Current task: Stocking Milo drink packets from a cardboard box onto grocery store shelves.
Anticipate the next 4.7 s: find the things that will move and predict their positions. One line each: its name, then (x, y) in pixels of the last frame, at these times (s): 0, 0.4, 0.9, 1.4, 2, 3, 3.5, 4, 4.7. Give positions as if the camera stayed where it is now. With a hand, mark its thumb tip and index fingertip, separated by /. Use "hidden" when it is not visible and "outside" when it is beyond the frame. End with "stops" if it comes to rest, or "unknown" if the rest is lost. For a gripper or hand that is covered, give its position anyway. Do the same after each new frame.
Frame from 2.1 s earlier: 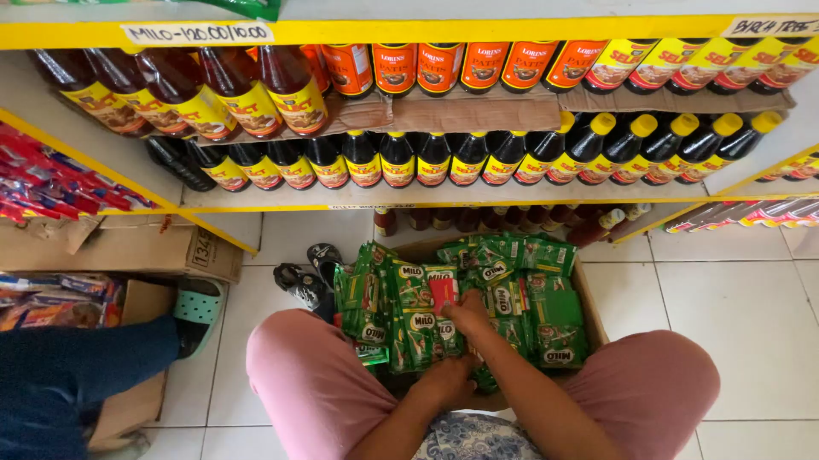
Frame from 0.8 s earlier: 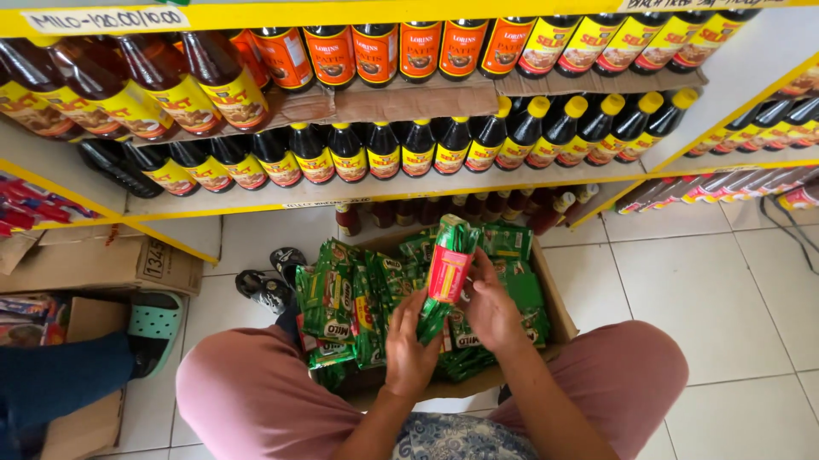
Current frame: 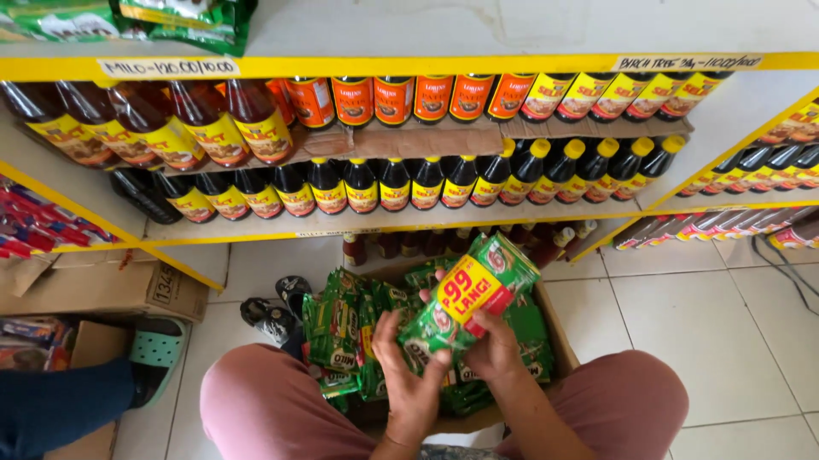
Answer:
green Milo bundle with yellow-red promo band: (468, 294) (462, 302) (462, 310) (459, 308) (473, 131) outside outside hidden hidden
left hand: (451, 353)/(400, 313) (430, 337)/(398, 319) (423, 334)/(386, 304) (459, 350)/(437, 265) (499, 289)/(508, 220) (355, 54)/outside (373, 64)/outside (378, 129)/(364, 61) (464, 347)/(462, 328)
right hand: (478, 315)/(456, 268) (466, 335)/(452, 272) (534, 341)/(522, 258) (481, 359)/(480, 268) (497, 111)/(493, 62) outside outside (391, 42)/(402, 54) (495, 306)/(489, 301)

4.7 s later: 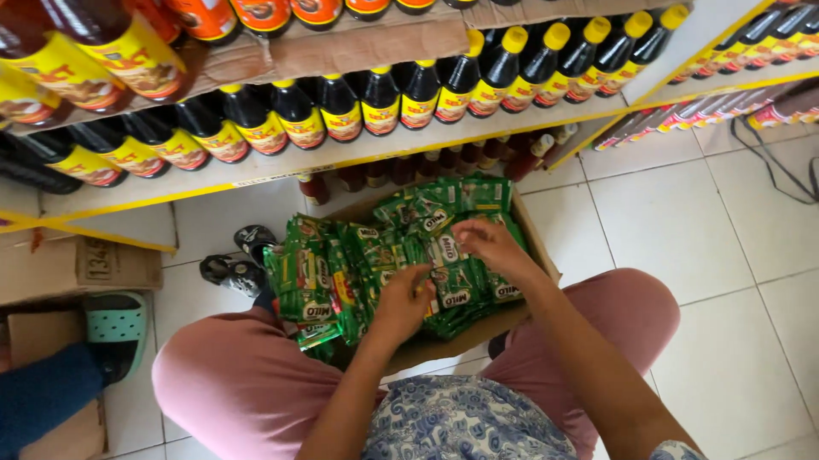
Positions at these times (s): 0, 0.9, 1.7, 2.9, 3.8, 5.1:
green Milo sachet bundle: (450, 271) (447, 260) (440, 271) (461, 258) (427, 246) outside
left hand: (430, 285)/(427, 265) (452, 325)/(449, 309) (444, 331)/(440, 316) (444, 301)/(431, 271) (405, 275)/(371, 237) outside
right hand: (462, 235)/(455, 230) (466, 217)/(469, 204) (439, 258)/(459, 256) (490, 260)/(472, 237) (430, 254)/(434, 217) outside

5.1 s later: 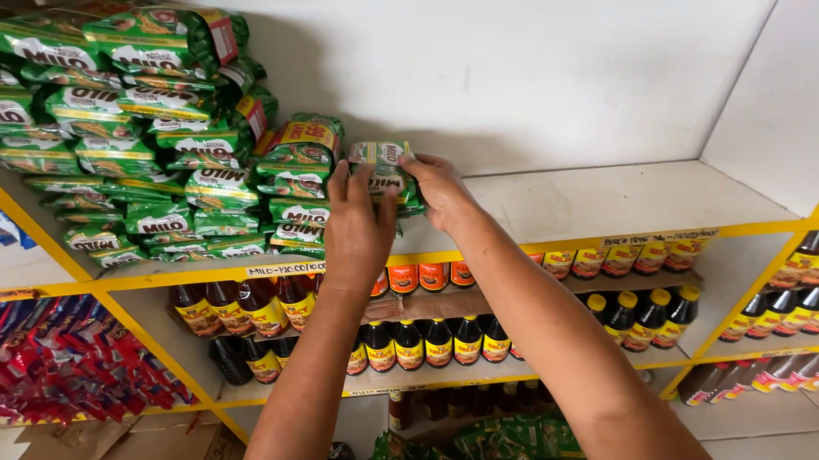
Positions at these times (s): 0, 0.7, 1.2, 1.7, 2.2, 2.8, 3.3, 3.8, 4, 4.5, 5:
left hand: (390, 190)/(366, 168) (388, 217)/(386, 181) (375, 218)/(382, 186) unknown
right hand: (400, 158)/(393, 161) (409, 159)/(405, 157) (404, 165)/(396, 158) (437, 225)/(439, 232) (464, 439)/(455, 430) outside outside outside outside outside outside

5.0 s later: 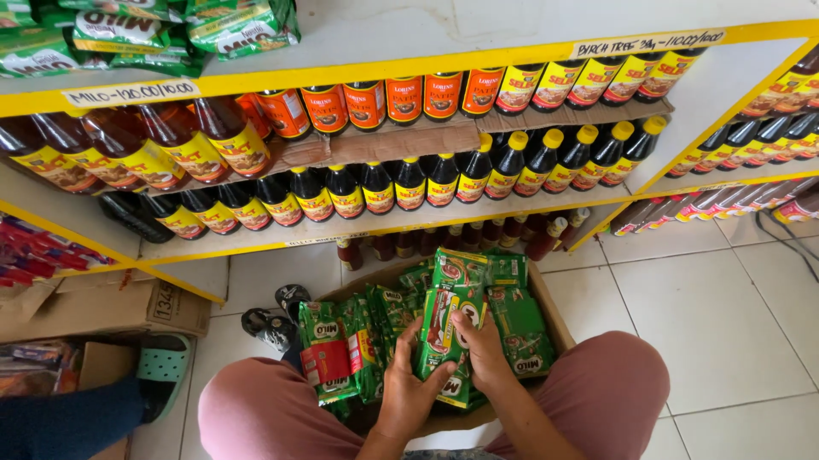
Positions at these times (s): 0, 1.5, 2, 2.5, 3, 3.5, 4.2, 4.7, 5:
green Milo sachet bundle: (452, 326) outside outside outside hidden hidden hidden hidden hidden
green Milo bundle with yellow-red promo band: (326, 356) (326, 356) (326, 356) (326, 356) (326, 356) (326, 356) (325, 336) (323, 328) (327, 320)
left hand: (453, 368)/(420, 318) (243, 55)/outside outside outside outside unknown
right hand: (457, 313)/(454, 301) outside outside outside outside (181, 92)/(174, 55) (356, 369)/(350, 359) (356, 374)/(350, 362) (362, 342)/(351, 354)

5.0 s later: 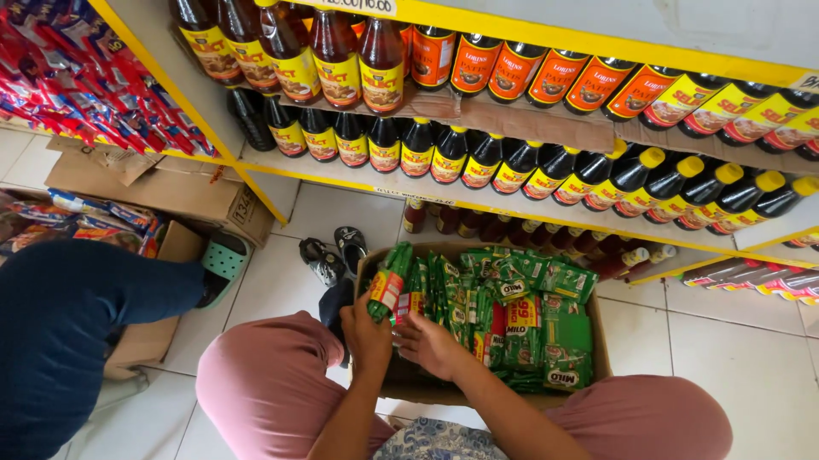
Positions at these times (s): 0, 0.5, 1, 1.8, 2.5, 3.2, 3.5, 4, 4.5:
green Milo bundle with yellow-red promo band: (389, 282) (422, 292) (453, 299) (482, 298) (490, 271) outside outside outside outside
left hand: (386, 320)/(367, 293) (415, 337)/(417, 315) (446, 349)/(452, 336) (463, 358)/(473, 344) (463, 325)/(448, 291) (536, 64)/outside outside outside outside
right hand: (414, 314)/(397, 321) (431, 312)/(414, 310) (459, 316)/(446, 310) (483, 304)/(470, 300) (489, 331)/(494, 274) (610, 45)/outside outside outside outside

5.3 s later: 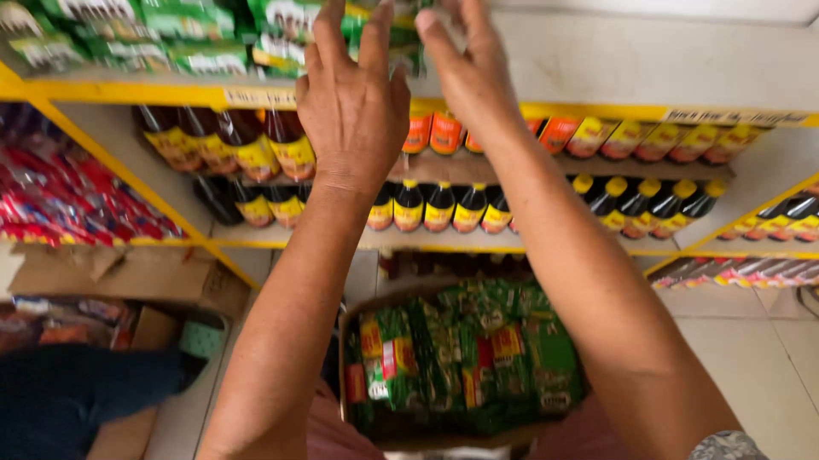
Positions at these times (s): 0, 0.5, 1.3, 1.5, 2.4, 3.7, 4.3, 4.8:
green Milo bundle with yellow-red promo band: (398, 356) (398, 356) (395, 369) (394, 365) (399, 387) (446, 374) (455, 346) (443, 291)
left hand: (395, 80)/(383, 10) (388, 292)/(384, 282) (412, 401)/(371, 379) (410, 396)/(375, 378) (396, 383)/(382, 338) (417, 325)/(402, 311) (436, 395)/(430, 367) (422, 368)/(412, 321)
right hand: (427, 21)/outside (462, 282)/(460, 268) (414, 440)/(409, 443) (418, 436)/(413, 442) (413, 415)/(407, 350) (451, 383)/(446, 376) (468, 368)/(462, 344) (460, 362)/(457, 319)

